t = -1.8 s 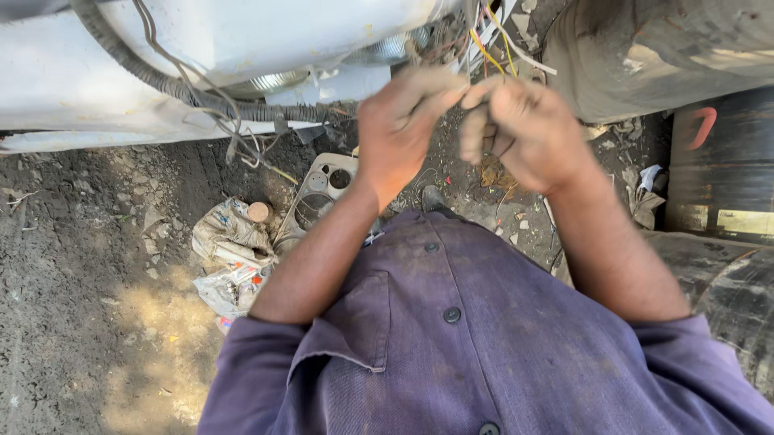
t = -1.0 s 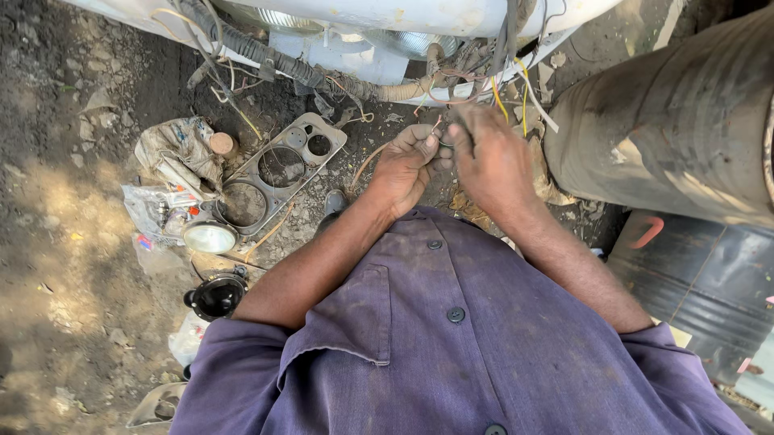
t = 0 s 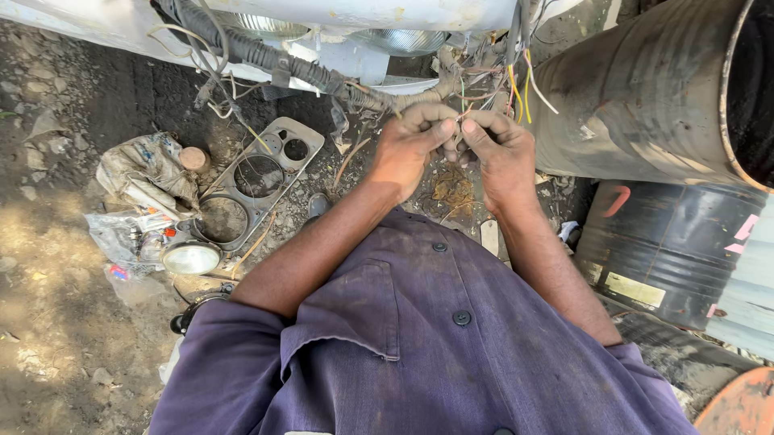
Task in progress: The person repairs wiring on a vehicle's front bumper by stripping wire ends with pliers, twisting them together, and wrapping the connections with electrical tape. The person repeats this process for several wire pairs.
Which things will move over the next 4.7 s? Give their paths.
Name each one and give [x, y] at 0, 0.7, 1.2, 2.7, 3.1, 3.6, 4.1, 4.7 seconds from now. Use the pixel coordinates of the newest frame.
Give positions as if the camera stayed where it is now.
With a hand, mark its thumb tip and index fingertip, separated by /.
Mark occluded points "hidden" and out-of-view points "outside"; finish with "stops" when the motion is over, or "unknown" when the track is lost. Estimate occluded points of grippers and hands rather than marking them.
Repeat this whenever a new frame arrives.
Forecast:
grey wire: [461, 126] [468, 112] [467, 108] [461, 113] [457, 112] [455, 107] [451, 107] [447, 108]
left hand: [451, 126]/[455, 120] [462, 107]/[466, 104] [461, 104]/[465, 104] [454, 105]/[457, 102] [450, 104]/[453, 102] [448, 104]/[450, 100] [446, 101]/[448, 97] [443, 100]/[446, 99]
right hand: [466, 124]/[461, 122] [472, 117]/[476, 101] [467, 115]/[474, 107] [465, 107]/[457, 114] [454, 119]/[471, 97] [457, 100]/[452, 112] [450, 113]/[447, 122] [445, 106]/[441, 115]

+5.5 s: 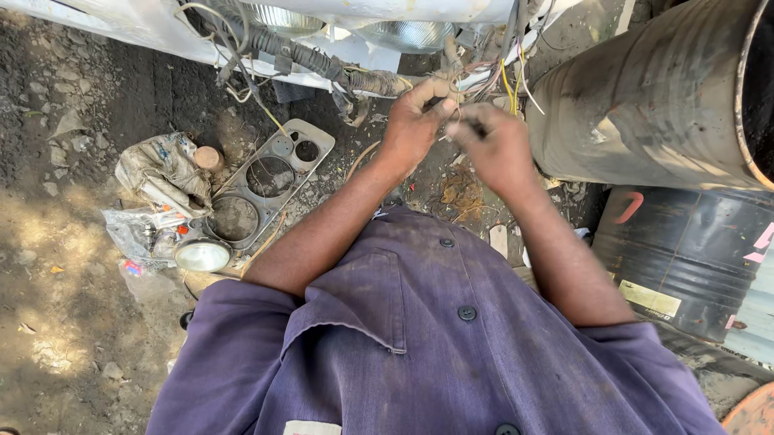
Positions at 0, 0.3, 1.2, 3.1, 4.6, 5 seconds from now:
grey wire: [460, 111] [462, 108] [466, 107] [493, 103] stops
left hand: [454, 102]/[456, 100] [454, 101]/[458, 101] [455, 101]/[459, 98] [157, 38]/outside [468, 122]/[463, 118] [456, 119]/[454, 119]
right hand: [450, 128]/[457, 117] [451, 115]/[459, 106] [460, 103]/[455, 116] [491, 111]/[490, 107] [488, 94]/[489, 98] [504, 87]/[502, 93]

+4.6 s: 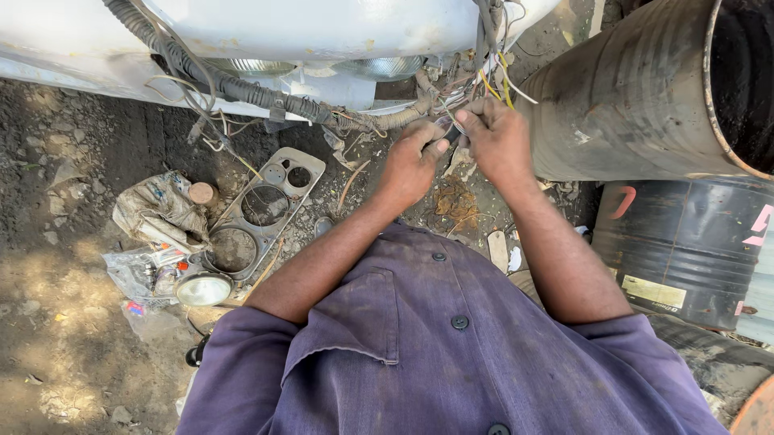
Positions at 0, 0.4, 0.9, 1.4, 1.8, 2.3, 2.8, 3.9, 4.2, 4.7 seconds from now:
black electrical tape roll: [443, 127] [435, 124] [442, 134] [464, 104] [431, 154] [450, 94] [443, 131] [436, 153] [466, 103] [440, 158]
grey wire: [462, 126] [466, 125] [458, 130] [453, 134] [450, 138] [446, 125] [461, 125] [443, 119] [442, 122] [449, 144]
left hand: [443, 143]/[438, 140] [431, 142]/[429, 142] [439, 143]/[440, 144] [453, 112]/[459, 116] [425, 149]/[428, 151] [436, 117]/[426, 112] [436, 155]/[437, 129] [437, 110]/[444, 117] [432, 116]/[439, 102] [445, 132]/[442, 135]
right hand: [459, 116]/[461, 119] [472, 108]/[472, 114] [456, 136]/[463, 126] [453, 137]/[463, 134] [451, 131]/[452, 131] [452, 139]/[449, 132] [459, 132]/[463, 132] [449, 150]/[440, 127] [473, 108]/[479, 97] [458, 154]/[455, 119]

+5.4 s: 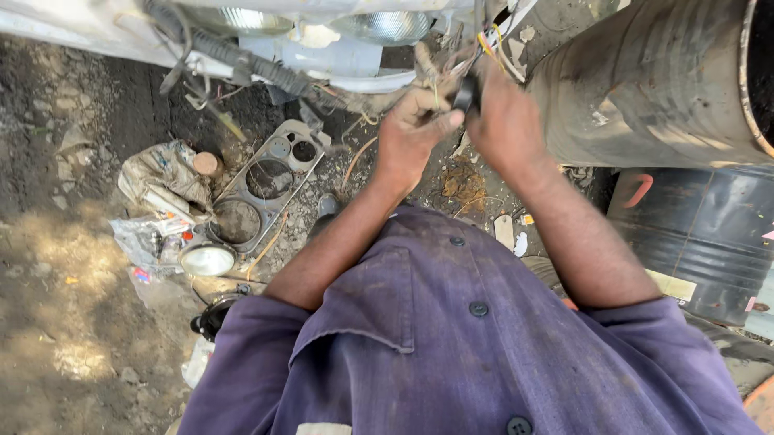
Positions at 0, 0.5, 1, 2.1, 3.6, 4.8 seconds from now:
black electrical tape roll: [466, 94] [451, 144] [480, 98] [456, 106] [473, 100] [471, 106]
left hand: [456, 117]/[451, 110] [463, 108]/[450, 123] [451, 111]/[454, 115] [458, 141]/[450, 119] [466, 115]/[460, 103] [458, 105]/[453, 102]
right hand: [472, 102]/[478, 65] [467, 142]/[475, 104] [492, 95]/[489, 83] [463, 107]/[470, 86] [465, 138]/[472, 129] [456, 138]/[466, 129]

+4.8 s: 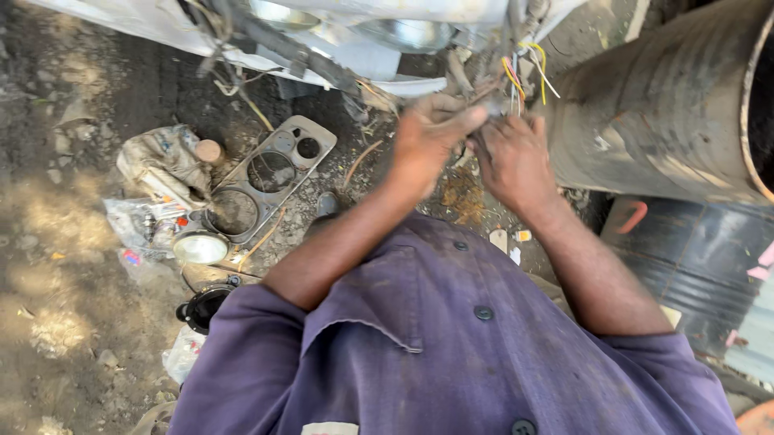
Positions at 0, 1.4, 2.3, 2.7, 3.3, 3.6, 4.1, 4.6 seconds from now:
black electrical tape roll: [486, 111] [472, 139] [366, 134] [380, 138] [385, 171] [383, 150] [383, 148] [403, 142]
grey wire: hidden [495, 107] [562, 120] stops
beige wire: [387, 99] [387, 99] [387, 99] [415, 92] [444, 85] [457, 98] [501, 115] [456, 157]
left hand: [474, 109]/[469, 107] [468, 125]/[478, 108] [379, 127]/[366, 107] [394, 158]/[396, 133] [392, 163]/[403, 145] [390, 141]/[402, 125] [400, 131]/[398, 127] [415, 130]/[418, 117]
right hand: [469, 142]/[480, 135] [468, 114]/[476, 109] [447, 107]/[446, 84] [387, 80]/[386, 67] [442, 105]/[448, 82] [464, 120]/[462, 108] [540, 150]/[532, 145] [485, 221]/[480, 213]

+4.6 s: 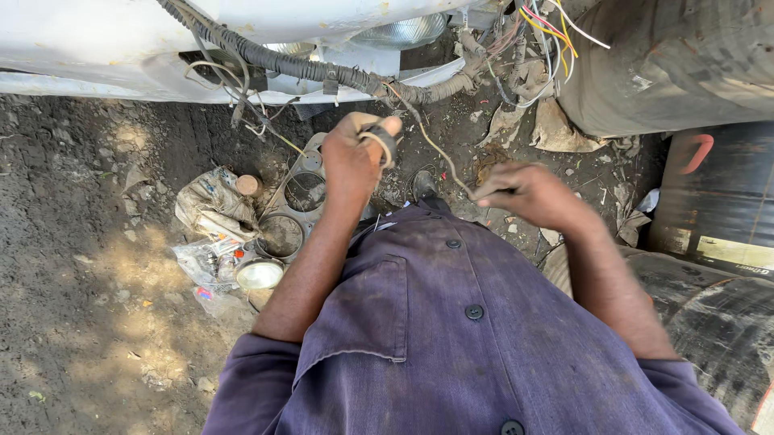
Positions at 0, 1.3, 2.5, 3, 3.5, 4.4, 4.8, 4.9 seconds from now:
red-handled pliers: hidden hidden hidden [286, 77] [485, 161] [453, 122] [447, 122] [446, 115]
beige wire: [435, 147] [481, 127] [421, 111] [421, 111] [428, 104] [439, 93] stops
right hand: [482, 206]/[478, 198] [597, 129]/[597, 119] [482, 134]/[480, 131] [469, 191]/[456, 118] [472, 201]/[485, 170] [438, 181]/[436, 134] [434, 178]/[433, 133] [436, 172]/[436, 129]

